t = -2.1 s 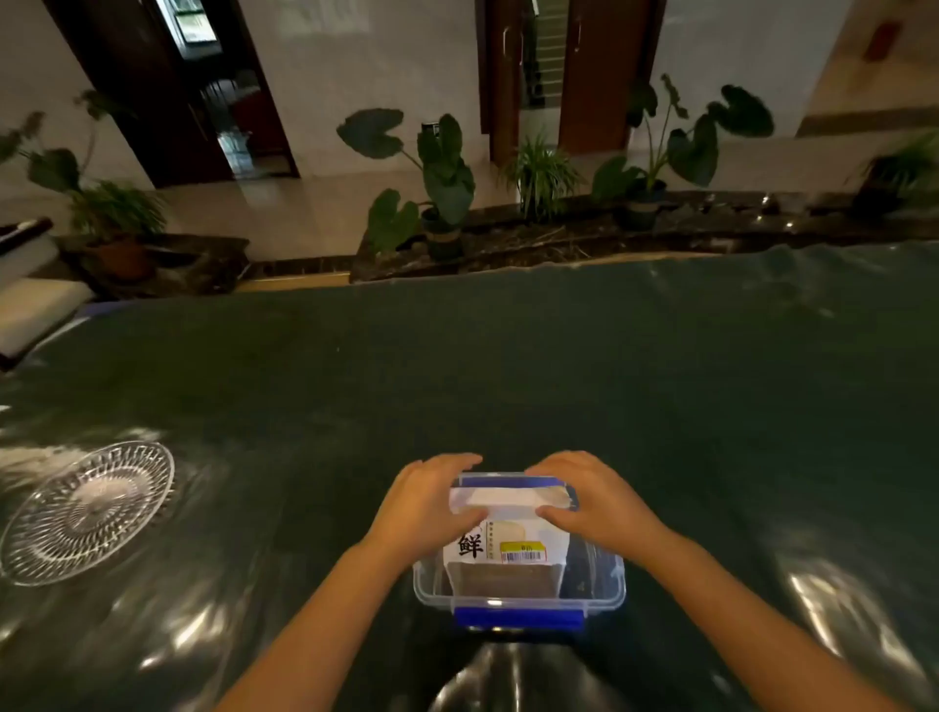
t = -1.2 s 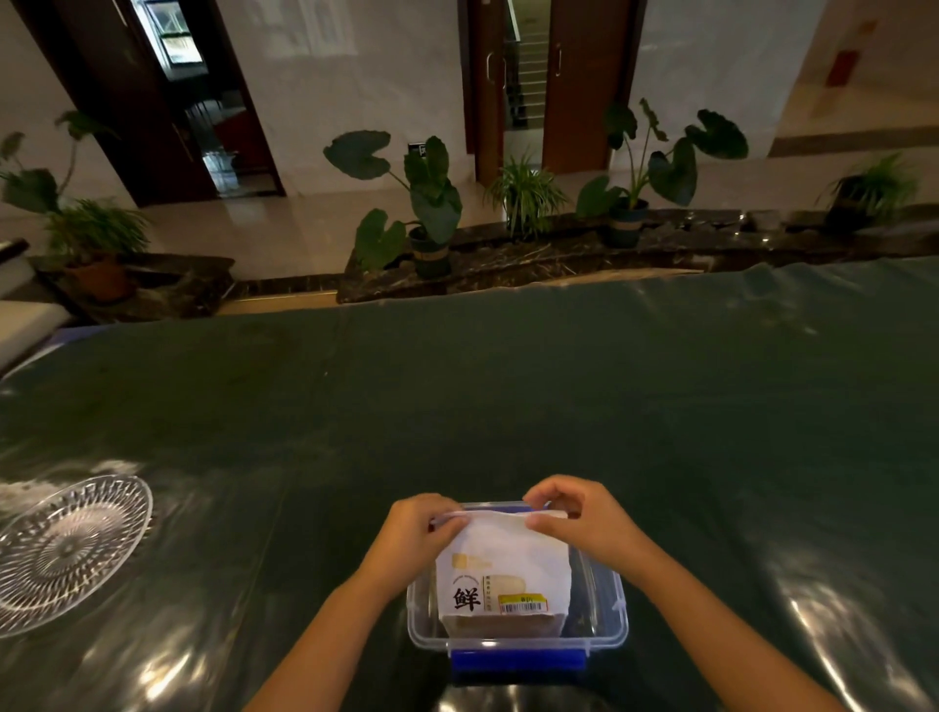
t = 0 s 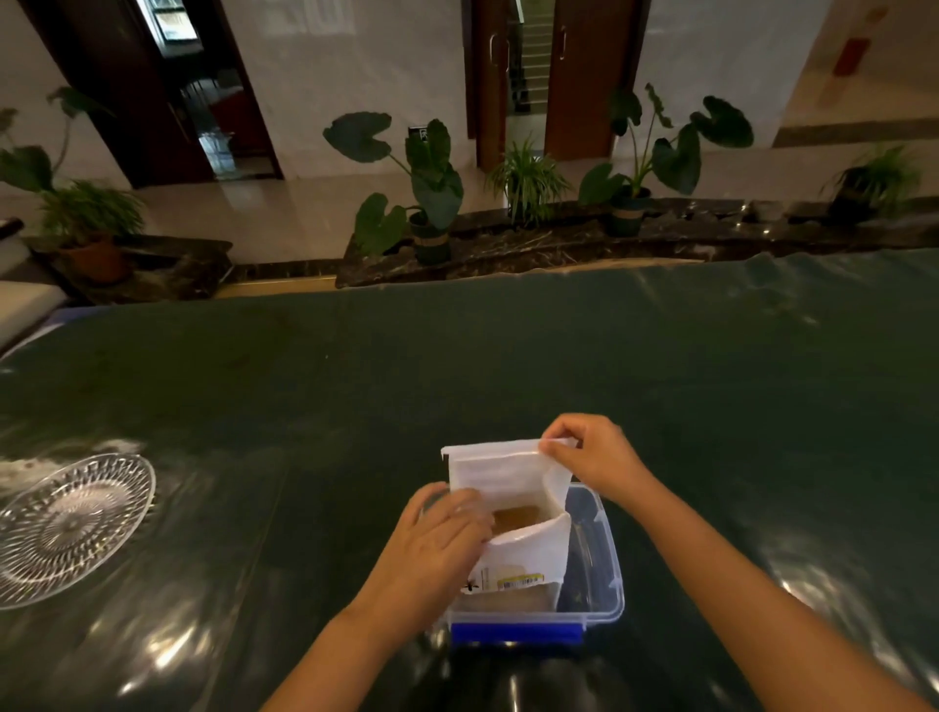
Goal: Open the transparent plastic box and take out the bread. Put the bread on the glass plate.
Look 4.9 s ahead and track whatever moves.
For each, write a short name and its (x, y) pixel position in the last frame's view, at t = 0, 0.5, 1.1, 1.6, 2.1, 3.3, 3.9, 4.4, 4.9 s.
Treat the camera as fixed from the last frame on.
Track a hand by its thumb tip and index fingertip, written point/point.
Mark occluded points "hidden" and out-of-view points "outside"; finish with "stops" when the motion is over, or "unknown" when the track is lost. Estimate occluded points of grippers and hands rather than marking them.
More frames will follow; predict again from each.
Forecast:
white paper bread bag: (511, 531) (511, 546) (502, 546) (510, 546) (526, 547) (504, 543) (502, 527) stops
pair of bread slices: hidden (507, 534) (507, 534) (507, 534) (495, 530) (547, 448) (472, 434) (94, 587) outside
left hand: (486, 593)/(498, 552) (474, 616)/(485, 571) (488, 495)/(445, 483) (453, 525)/(461, 525) (456, 525)/(468, 521) (510, 474)/(509, 406) (435, 432)/(424, 397) (62, 614)/(38, 549) outside
right hand: (540, 441)/(539, 443) (539, 459)/(522, 440) (578, 591)/(568, 579) (536, 552)/(530, 550) (490, 520)/(502, 505) (572, 421)/(555, 407) (508, 413)/(498, 346) (169, 551)/(162, 488) outside

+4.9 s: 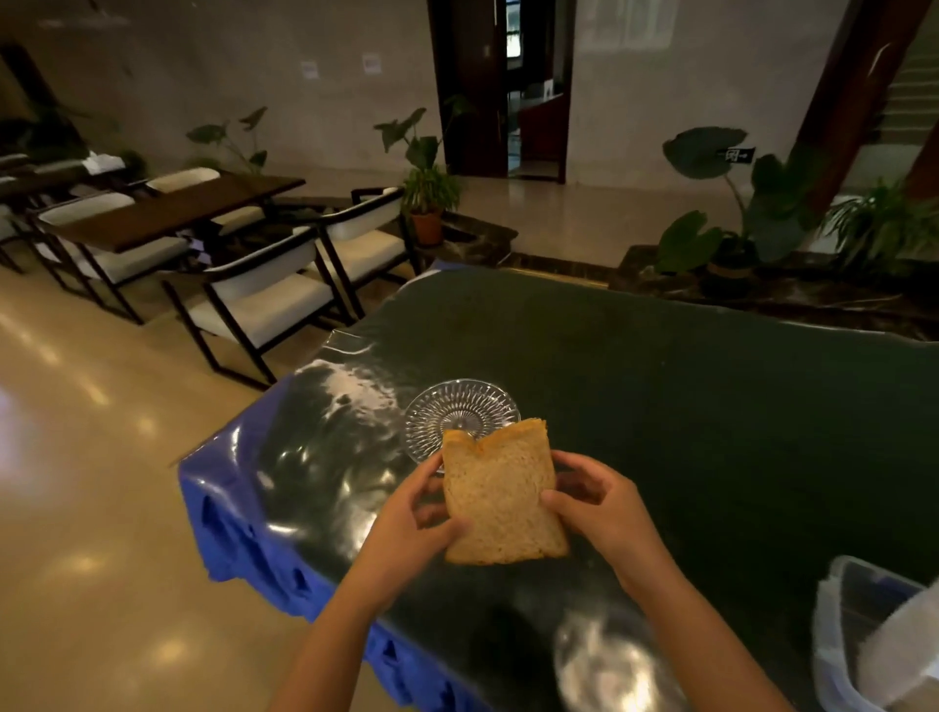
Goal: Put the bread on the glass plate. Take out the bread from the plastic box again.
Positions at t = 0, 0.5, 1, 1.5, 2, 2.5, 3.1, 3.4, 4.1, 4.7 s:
pair of bread slices: (500, 493) (484, 414) (472, 382) (477, 392) (472, 390) (469, 404) stops
left hand: (467, 526)/(451, 450) (452, 432)/(454, 389) (450, 392)/(464, 369) (459, 396)/(472, 381) (460, 386)/(464, 376) (450, 405)/(456, 392) (451, 401)/(459, 393) (453, 392)/(455, 384) (599, 419)/(610, 392) (911, 585)/(918, 540)
right hand: (540, 500)/(543, 453) (507, 423)/(516, 393) (488, 393)/(501, 377) (494, 398)/(505, 388) (487, 393)/(499, 385) (484, 415)/(493, 405) (490, 411)/(499, 404) (491, 407)/(503, 401) (643, 438)/(662, 417) outside

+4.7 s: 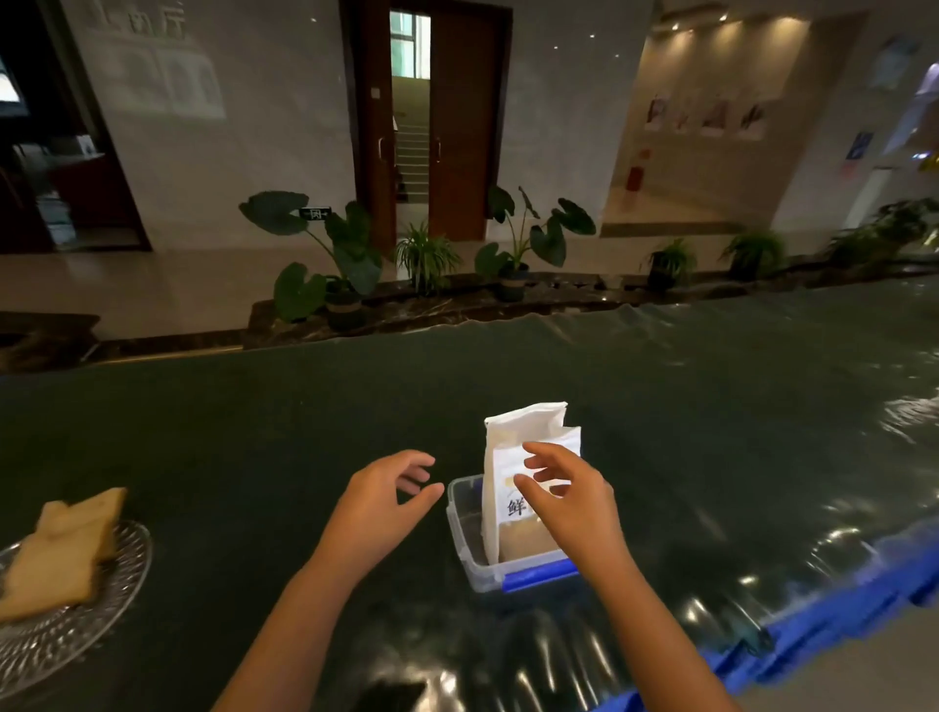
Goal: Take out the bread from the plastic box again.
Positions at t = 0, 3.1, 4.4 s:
white paper bread bag: (525, 482) (549, 500) (537, 461)
pair of bread slices: hidden (518, 512) (563, 395)
left hand: (443, 481)/(439, 451) (512, 471)/(519, 475) (560, 420)/(530, 355)
right hand: (518, 472)/(526, 441) (520, 511)/(517, 508) (569, 380)/(556, 373)

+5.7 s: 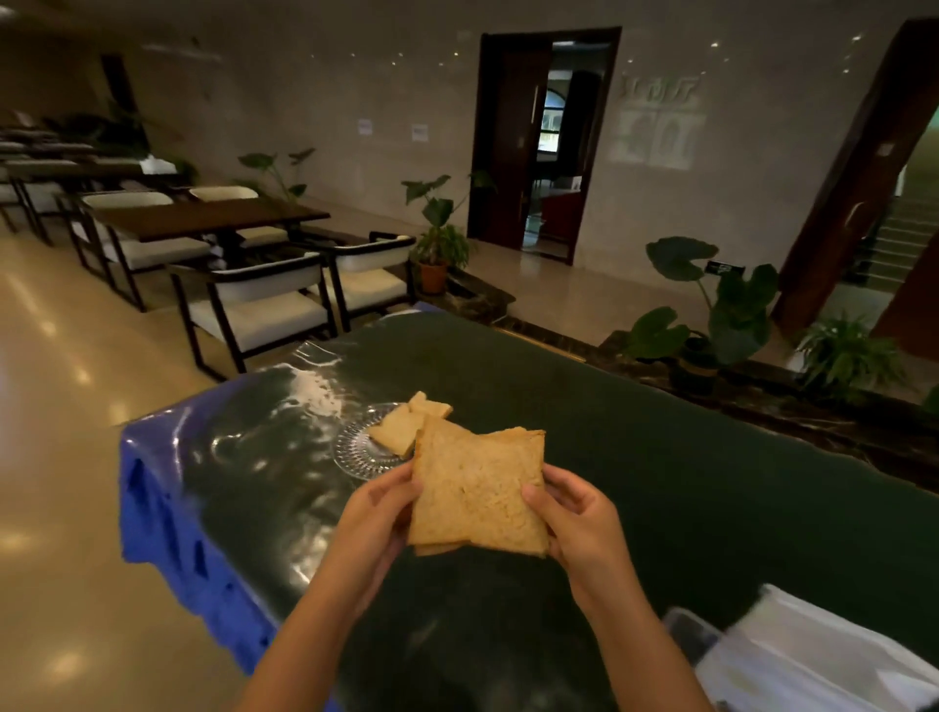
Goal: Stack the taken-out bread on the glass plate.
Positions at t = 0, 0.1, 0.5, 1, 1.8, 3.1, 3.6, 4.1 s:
pair of bread slices: (478, 490) (423, 485) (322, 452) (365, 405) (379, 422) (375, 440) (378, 447) (376, 449)
left hand: (421, 482)/(437, 460) (362, 479)/(371, 439) (284, 445)/(296, 409) (335, 402)/(349, 376) (362, 417)/(377, 400) (361, 432)/(367, 428) (362, 437)/(363, 433) (359, 442)/(366, 439)
right hand: (519, 488)/(535, 460) (454, 480)/(471, 454) (352, 449)/(364, 421) (383, 416)/(397, 398) (389, 434)/(405, 424) (395, 442)/(396, 437) (395, 451)/(407, 451) (390, 452)/(402, 447)

